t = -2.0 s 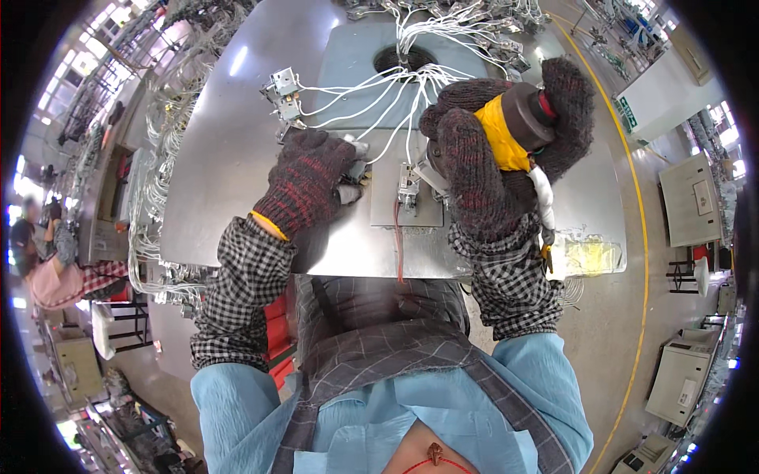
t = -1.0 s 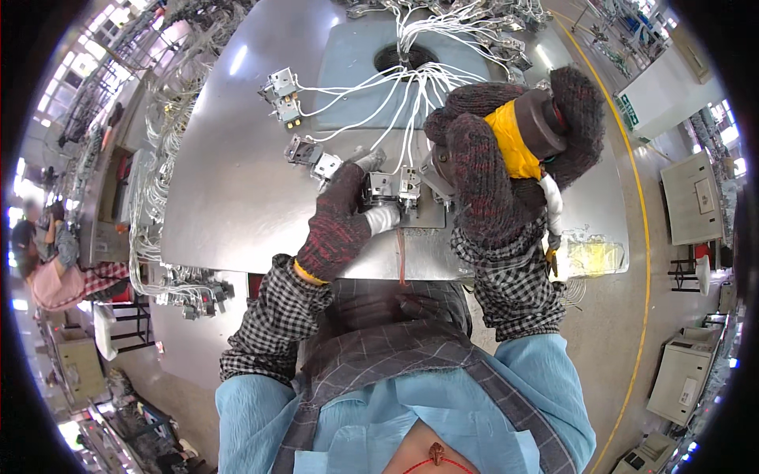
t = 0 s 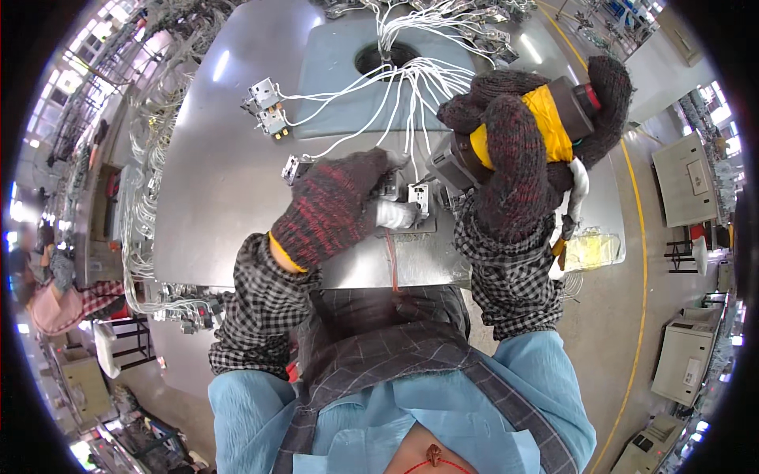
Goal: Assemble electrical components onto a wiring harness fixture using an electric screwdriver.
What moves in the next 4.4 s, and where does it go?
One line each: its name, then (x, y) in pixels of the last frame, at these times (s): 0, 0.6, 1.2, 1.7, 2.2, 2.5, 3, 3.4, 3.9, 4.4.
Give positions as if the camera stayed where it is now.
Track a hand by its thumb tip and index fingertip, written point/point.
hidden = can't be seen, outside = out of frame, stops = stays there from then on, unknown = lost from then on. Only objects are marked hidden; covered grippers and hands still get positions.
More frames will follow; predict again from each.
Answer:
electric screwdriver with yellow tape: (522, 133) (497, 138) (511, 139) (536, 131) (517, 137) (500, 145) (413, 141) (512, 113) (515, 129) (492, 137)
bundle of white wires with metal components: (409, 97) (398, 95) (408, 94) (417, 94) (417, 92) (422, 87) (462, 97) (422, 73) (432, 88) (413, 79)
left hand: (410, 216)/(392, 162) (326, 197)/(322, 134) (379, 228)/(370, 167) (396, 209)/(386, 155) (407, 215)/(391, 171) (400, 219)/(397, 171) (335, 201)/(329, 159) (396, 206)/(388, 165) (409, 222)/(390, 168) (322, 141)/(305, 95)
right hand: (497, 99)/(582, 55) (437, 123)/(520, 55) (486, 120)/(569, 62) (544, 106)/(604, 67) (497, 106)/(578, 59) (448, 132)/(525, 60) (369, 153)/(414, 63) (467, 101)/(465, 67) (484, 120)/(466, 96) (435, 131)/(476, 70)

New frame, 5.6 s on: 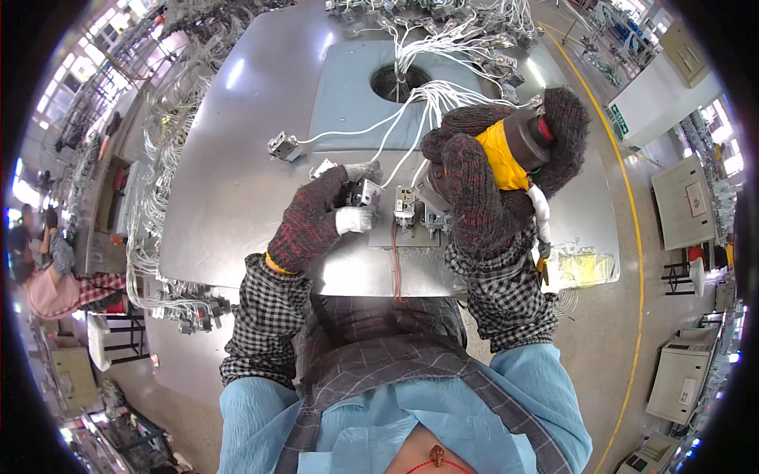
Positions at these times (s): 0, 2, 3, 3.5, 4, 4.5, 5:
electric screwdriver with yellow tape: (500, 156) (543, 147) (502, 160) (498, 165) (533, 150) (551, 145) (493, 167)
bundle of white wires with metal components: (433, 109) (454, 116) (453, 103) (458, 100) (465, 112) (476, 112) (475, 98)
left hand: (372, 216)/(371, 167) (406, 222)/(401, 173) (348, 203)/(336, 157) (378, 233)/(374, 183) (405, 216)/(389, 165) (430, 224)/(410, 166) (426, 234)/(409, 182)
right hand: (442, 146)/(535, 86) (535, 121)/(606, 86) (458, 135)/(531, 81) (452, 150)/(527, 89) (527, 117)/(605, 91) (548, 114)/(615, 100) (470, 147)/(557, 87)

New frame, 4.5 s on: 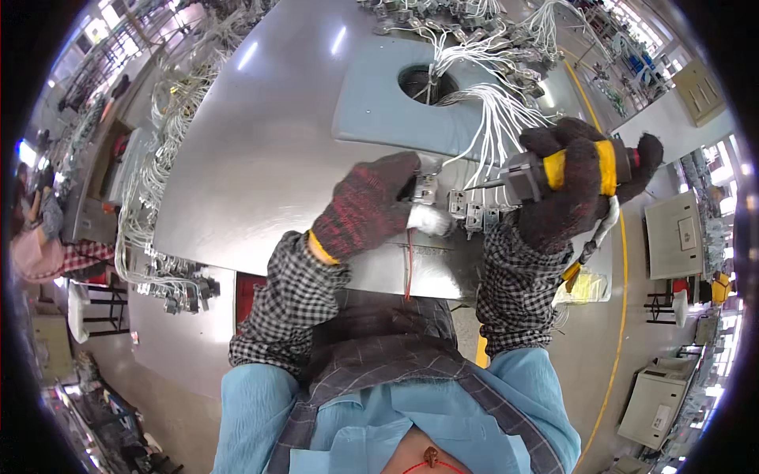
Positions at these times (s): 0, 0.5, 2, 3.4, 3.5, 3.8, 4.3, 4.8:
electric screwdriver with yellow tape: (578, 168) (533, 181) (615, 203) (596, 162) (597, 162) (605, 173) (553, 176) (549, 175)
bundle of white wires with metal components: (498, 124) (497, 111) (489, 155) (157, 323) (161, 314) (164, 288) stops
left hand: (451, 226)/(436, 167) (442, 236)/(430, 183) (491, 75)/(501, 92) (126, 293)/(127, 292) (133, 287)/(130, 290) (110, 253)/(90, 268) (423, 66)/(451, 66) (434, 73)/(443, 66)
right hand: (583, 141)/(636, 137) (517, 159)/(596, 119) (642, 203)/(643, 182) (608, 153)/(608, 148) (609, 153)/(609, 148) (622, 152)/(614, 135) (576, 158)/(566, 127) (569, 159)/(555, 126)

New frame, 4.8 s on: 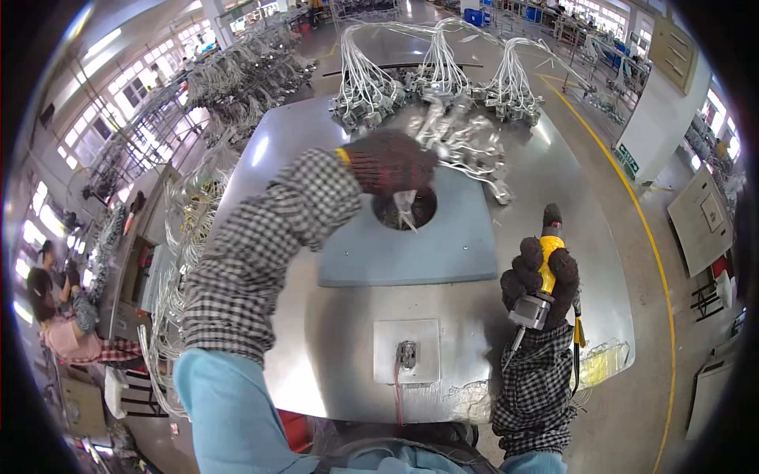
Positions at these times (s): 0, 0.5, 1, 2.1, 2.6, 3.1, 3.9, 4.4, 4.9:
electric screwdriver with yellow tape: (544, 273) (531, 272) (529, 273) (536, 315) (523, 322) (500, 339) (500, 328) (546, 323) (518, 338)
bundle of white wires with metal components: (453, 142) (287, 269) (314, 218) (337, 264) (338, 260) (339, 260) (336, 270) (337, 267) (343, 259)
left hand: (411, 185)/(420, 172) (338, 216)/(326, 191) (433, 219)/(415, 190) (408, 356)/(415, 311) (434, 369)/(424, 327) (426, 366)/(419, 320) (382, 356)/(385, 311) (431, 379)/(429, 316) (434, 372)/(414, 314)
right hand: (561, 253)/(545, 209) (546, 253)/(532, 208) (542, 253)/(527, 208) (532, 319)/(609, 206) (522, 316)/(584, 235) (492, 332)/(571, 250) (460, 315)/(557, 249) (519, 322)/(608, 236) (497, 346)/(591, 253)

